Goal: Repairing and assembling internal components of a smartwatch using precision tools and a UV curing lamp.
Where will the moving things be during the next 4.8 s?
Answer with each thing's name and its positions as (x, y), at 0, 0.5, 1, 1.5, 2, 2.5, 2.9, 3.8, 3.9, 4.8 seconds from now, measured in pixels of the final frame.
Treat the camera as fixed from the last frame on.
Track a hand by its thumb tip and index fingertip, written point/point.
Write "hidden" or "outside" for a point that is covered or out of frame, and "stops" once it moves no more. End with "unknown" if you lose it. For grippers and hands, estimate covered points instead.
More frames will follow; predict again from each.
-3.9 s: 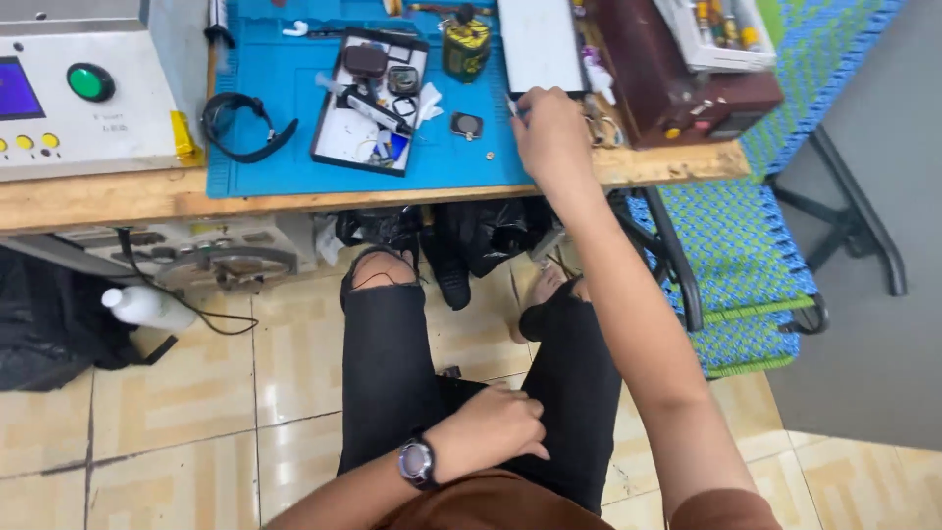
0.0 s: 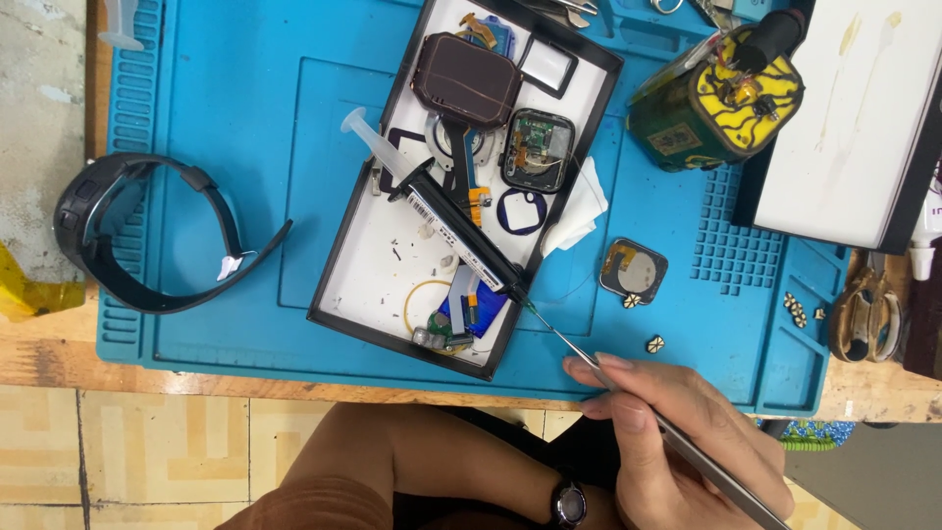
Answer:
metal precision tweezers: (680, 443) (674, 440) (889, 501) outside (941, 454) (871, 406) (856, 385) (836, 376) stops
right hand: (621, 380)/(605, 352) (615, 380)/(601, 351) (853, 450)/(789, 399) outside (840, 368)/(803, 354) (779, 348)/(765, 328) (783, 340)/(745, 331) (758, 332)/(721, 326) (757, 330)/(719, 326) (747, 332)/(714, 325)

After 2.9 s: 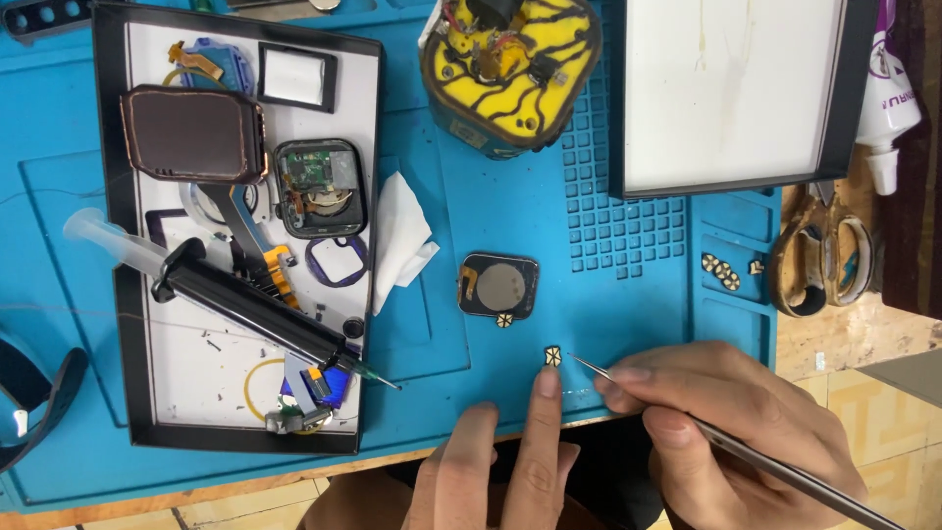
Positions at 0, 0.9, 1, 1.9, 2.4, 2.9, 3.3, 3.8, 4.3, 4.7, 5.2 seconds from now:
metal precision tweezers: (743, 449) (719, 437) (718, 434) (720, 438) stops
left hand: (565, 438)/(551, 380) (573, 430)/(547, 376) (574, 430)/(549, 377) (584, 435)/(551, 379) stops
right hand: (648, 397)/(616, 374) (621, 386)/(593, 368) (621, 382)/(591, 368) (613, 380)/(588, 365) stops

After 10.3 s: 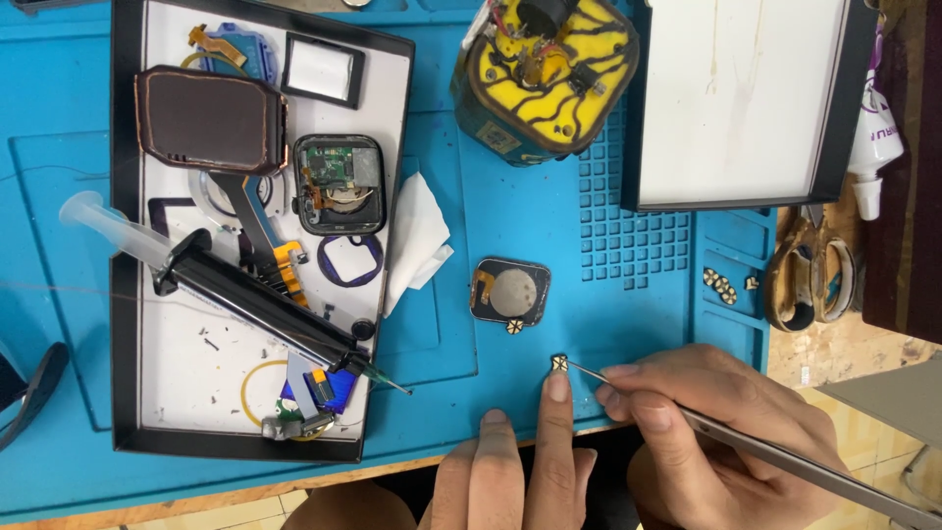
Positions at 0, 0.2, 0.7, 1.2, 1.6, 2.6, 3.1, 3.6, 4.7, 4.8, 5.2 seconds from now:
metal precision tweezers: (755, 448) (756, 448) (755, 447) (757, 447) (758, 448) (759, 448) (762, 448) (762, 445) outside outside (891, 443)
left hand: (596, 449)/(561, 383) (596, 448)/(561, 384) (595, 447)/(561, 383) (596, 447)/(559, 383) (596, 446)/(560, 385) (596, 449)/(561, 383) (596, 449)/(561, 383) (597, 447)/(560, 383) (608, 492)/(597, 446) (636, 507)/(628, 466) (604, 451)/(596, 443)
right hand: (634, 378)/(618, 368) (634, 382)/(616, 369) (634, 381)/(616, 368) (636, 380)/(614, 369) (634, 379)/(617, 369) (638, 379)/(616, 366) (638, 378)/(620, 370) (639, 377)/(620, 363) (731, 504)/(688, 481) (724, 527)/(687, 504) (780, 418)/(724, 387)

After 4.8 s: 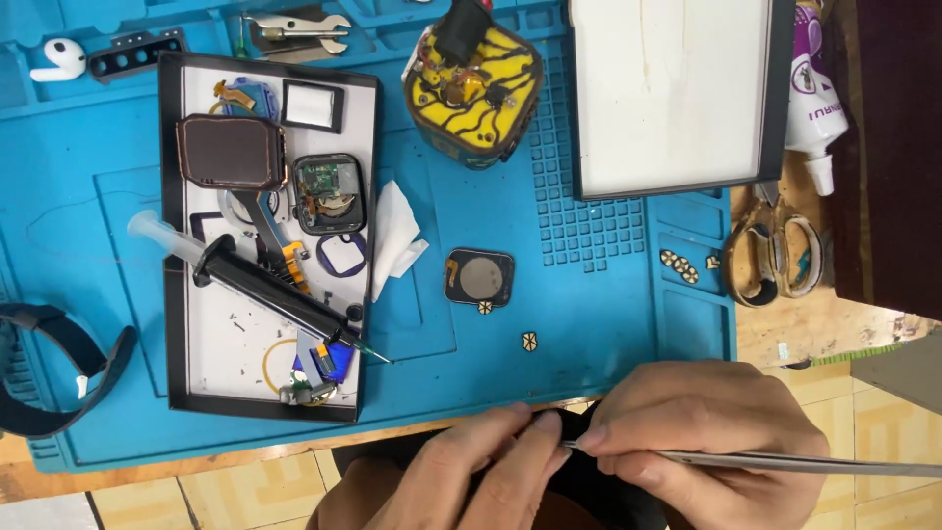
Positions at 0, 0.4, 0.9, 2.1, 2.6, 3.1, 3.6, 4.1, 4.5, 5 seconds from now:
metal precision tweezers: (758, 462) (750, 377) (648, 351) (637, 356) (638, 354) (640, 355) (667, 426) (470, 448) (461, 433) (464, 431)
left hand: (565, 449)/(553, 412) (547, 406)/(543, 401) (549, 407)/(536, 357) (558, 396)/(537, 351) (559, 394)/(537, 350) (561, 398)/(538, 351) (485, 401)/(490, 349) (447, 438)/(461, 403) (439, 426)/(451, 403) (450, 422)/(455, 401)
right hand: (609, 449)/(590, 436) (662, 361)/(629, 341) (579, 321)/(558, 319) (568, 320)/(558, 313) (570, 318)/(558, 313) (574, 319)/(561, 312) (637, 444)/(600, 364) (386, 402)/(403, 375) (386, 391)/(403, 367) (389, 389)/(404, 368)

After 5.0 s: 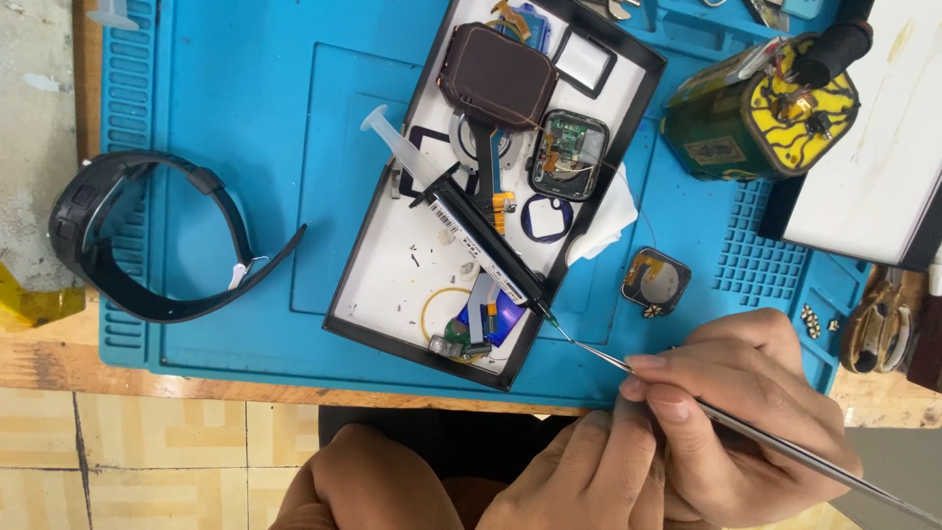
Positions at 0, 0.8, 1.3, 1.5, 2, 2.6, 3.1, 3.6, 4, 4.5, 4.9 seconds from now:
metal precision tweezers: (765, 437) (845, 433) (881, 394) (870, 389) (863, 383) stops
left hand: (667, 421)/(654, 401) (674, 430)/(672, 390) (665, 414)/(673, 366) (651, 407)/(665, 363) (644, 401)/(659, 364) (646, 404)/(659, 364) (645, 401)/(660, 363) (645, 405)/(658, 363) (646, 405)/(660, 362) stops
right hand: (651, 376)/(644, 357) (747, 375)/(714, 356) (799, 359)/(766, 341) (781, 352)/(752, 343) (769, 354)/(745, 342) stops

